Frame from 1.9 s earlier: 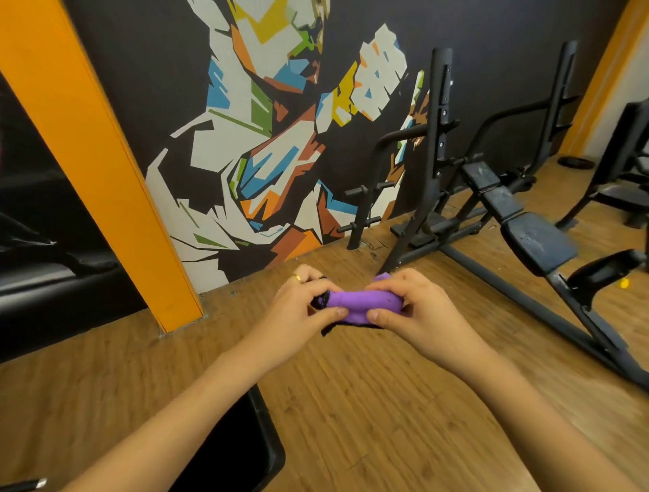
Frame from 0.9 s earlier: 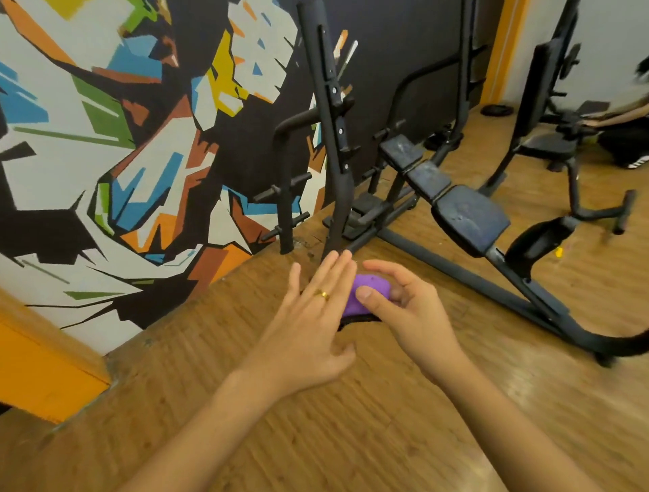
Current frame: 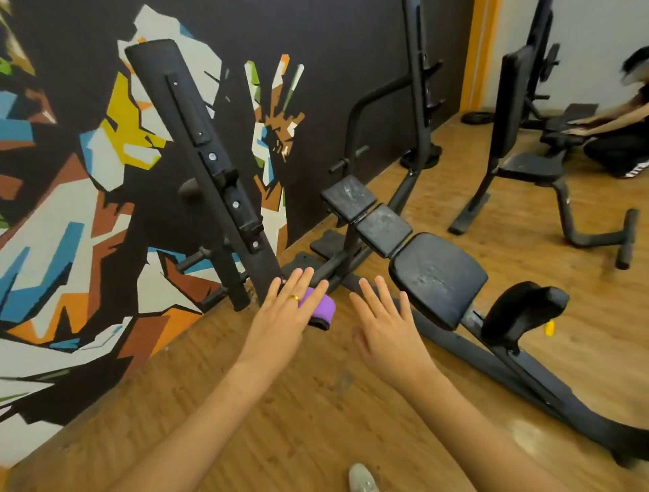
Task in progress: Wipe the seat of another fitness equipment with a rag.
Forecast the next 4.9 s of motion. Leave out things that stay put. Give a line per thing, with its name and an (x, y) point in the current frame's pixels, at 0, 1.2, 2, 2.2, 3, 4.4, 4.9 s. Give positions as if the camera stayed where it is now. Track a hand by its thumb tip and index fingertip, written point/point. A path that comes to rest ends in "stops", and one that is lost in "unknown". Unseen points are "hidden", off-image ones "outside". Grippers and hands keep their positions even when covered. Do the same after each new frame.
purple rag with black trim: (316, 307) (337, 181) (337, 186) (335, 188) (333, 186) (333, 182) (348, 176)
left hand: (288, 330)/(319, 278) (326, 183)/(340, 168) (337, 187)/(341, 180) (330, 191)/(341, 181) (332, 191)/(333, 178) (332, 185)/(337, 176) (347, 175)/(351, 170)
right hand: (355, 331)/(354, 296) (370, 193)/(371, 182) (355, 203)/(362, 196) stops

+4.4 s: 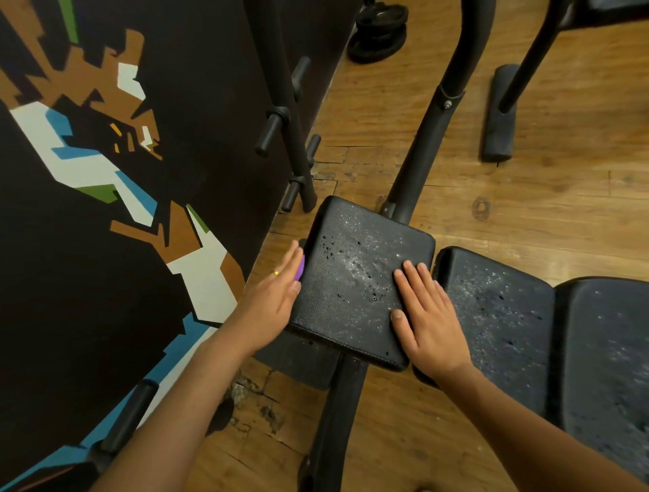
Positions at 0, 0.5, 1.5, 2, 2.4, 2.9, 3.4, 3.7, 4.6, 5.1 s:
purple rag with black trim: (298, 267) (328, 208) (326, 207) (299, 258) (274, 307) (311, 335) (331, 339) (386, 339) (394, 316) (410, 304)
left hand: (302, 278)/(302, 240) (327, 212)/(330, 184) (327, 213)/(326, 186) (304, 284)/(298, 249) (313, 341)/(291, 295) (354, 365)/(333, 316) (364, 382)/(355, 327) (394, 391)/(411, 338) (413, 345)/(434, 297) (417, 341)/(435, 291)
right hand: (396, 306)/(401, 270) (396, 307)/(400, 270) (396, 307)/(401, 270) (397, 306)/(402, 270) (397, 307)/(401, 270) (397, 307)/(402, 270) (440, 299)/(450, 265) (501, 321)/(517, 296) stops

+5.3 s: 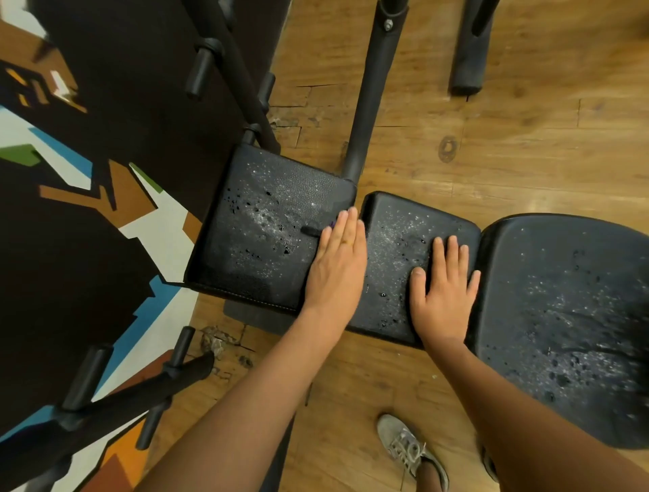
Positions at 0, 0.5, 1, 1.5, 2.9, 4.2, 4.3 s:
purple rag with black trim: (320, 231) (318, 186) (310, 183) (241, 168) (209, 237) (246, 276) (298, 298)
left hand: (340, 258)/(357, 210) (303, 170)/(349, 164) (293, 167)/(340, 171) (235, 178)/(246, 140) (214, 246)/(222, 210) (243, 293)/(228, 248) (285, 320)/(280, 269)

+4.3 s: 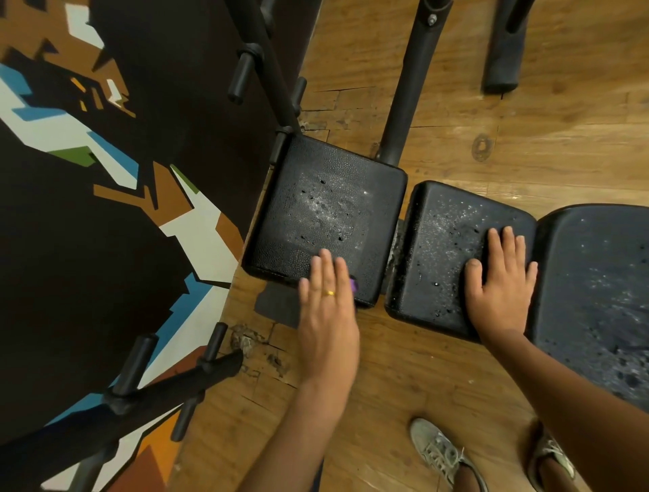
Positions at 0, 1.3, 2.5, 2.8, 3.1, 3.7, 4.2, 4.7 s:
purple rag with black trim: (351, 285) (357, 232) (333, 262) (328, 264) (293, 244) (295, 240) (275, 204) (288, 232)
left hand: (337, 308)/(334, 256) (392, 245)/(395, 197) (317, 283)/(325, 229) (320, 281)/(316, 235) (286, 259)/(279, 215) (282, 255)/(283, 204) (259, 225)/(265, 171) (288, 231)/(300, 205)

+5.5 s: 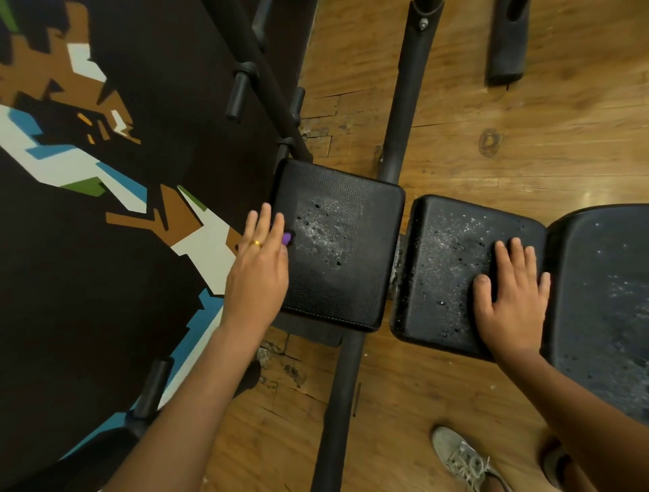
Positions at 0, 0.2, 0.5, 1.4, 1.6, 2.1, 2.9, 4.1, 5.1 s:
purple rag with black trim: (285, 238) (290, 226) (301, 181) (294, 244) (297, 271) (334, 287) (347, 248) (310, 269) (312, 258)
left hand: (282, 243)/(279, 211) (291, 226)/(286, 199) (298, 186)/(300, 161) (291, 252)/(288, 222) (294, 281)/(289, 249) (381, 299)/(379, 263) (386, 258)/(386, 214) (307, 281)/(298, 244) (300, 277)/(295, 232)
right hand: (486, 275)/(504, 244) (485, 275)/(505, 244) (485, 275)/(505, 244) (484, 274)/(503, 244) (445, 282)/(466, 247) (440, 289)/(462, 251) stops

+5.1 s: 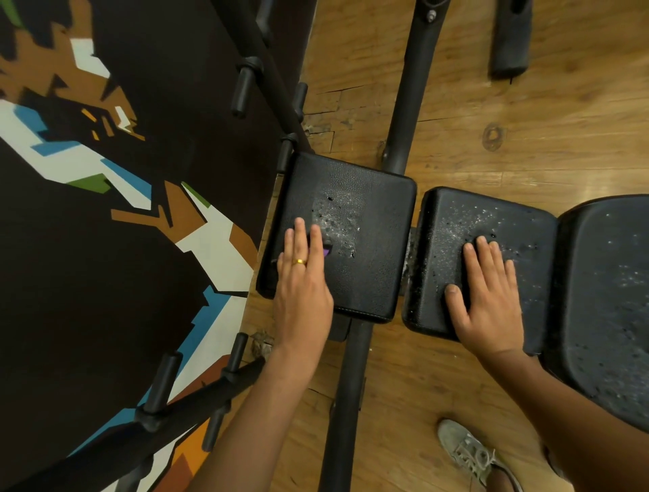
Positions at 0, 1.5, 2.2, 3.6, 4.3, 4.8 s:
purple rag with black trim: (326, 251) (310, 250) (340, 275) (351, 269) (362, 267) (303, 281)
left hand: (313, 270)/(309, 225) (298, 261)/(301, 222) (330, 297)/(333, 246) (387, 280)/(390, 231) (343, 282)/(355, 231) (356, 278)/(341, 239)

